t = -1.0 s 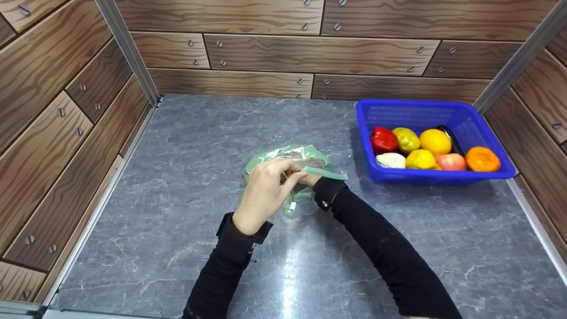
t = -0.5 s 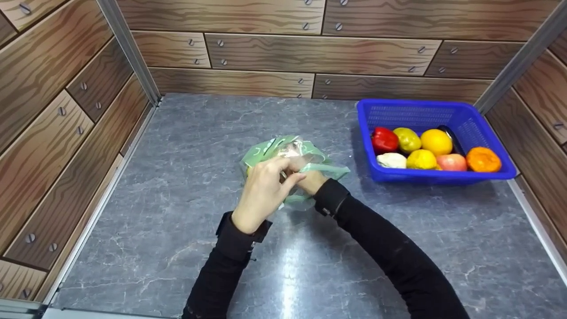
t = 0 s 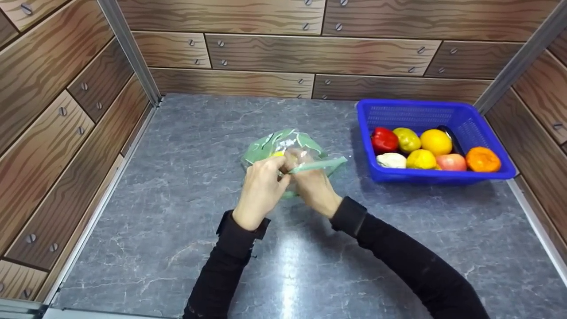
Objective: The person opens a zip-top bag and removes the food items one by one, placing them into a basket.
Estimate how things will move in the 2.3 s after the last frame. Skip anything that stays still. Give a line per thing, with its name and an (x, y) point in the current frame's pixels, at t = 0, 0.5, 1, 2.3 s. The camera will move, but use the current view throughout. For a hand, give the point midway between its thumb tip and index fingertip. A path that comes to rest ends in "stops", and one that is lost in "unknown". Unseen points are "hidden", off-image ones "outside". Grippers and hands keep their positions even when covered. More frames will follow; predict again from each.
yellow banana: (282, 158) (304, 174) (375, 143) hidden
left hand: (299, 177) (288, 171) (287, 172) unknown
right hand: (297, 170) (326, 180) (400, 149) unknown

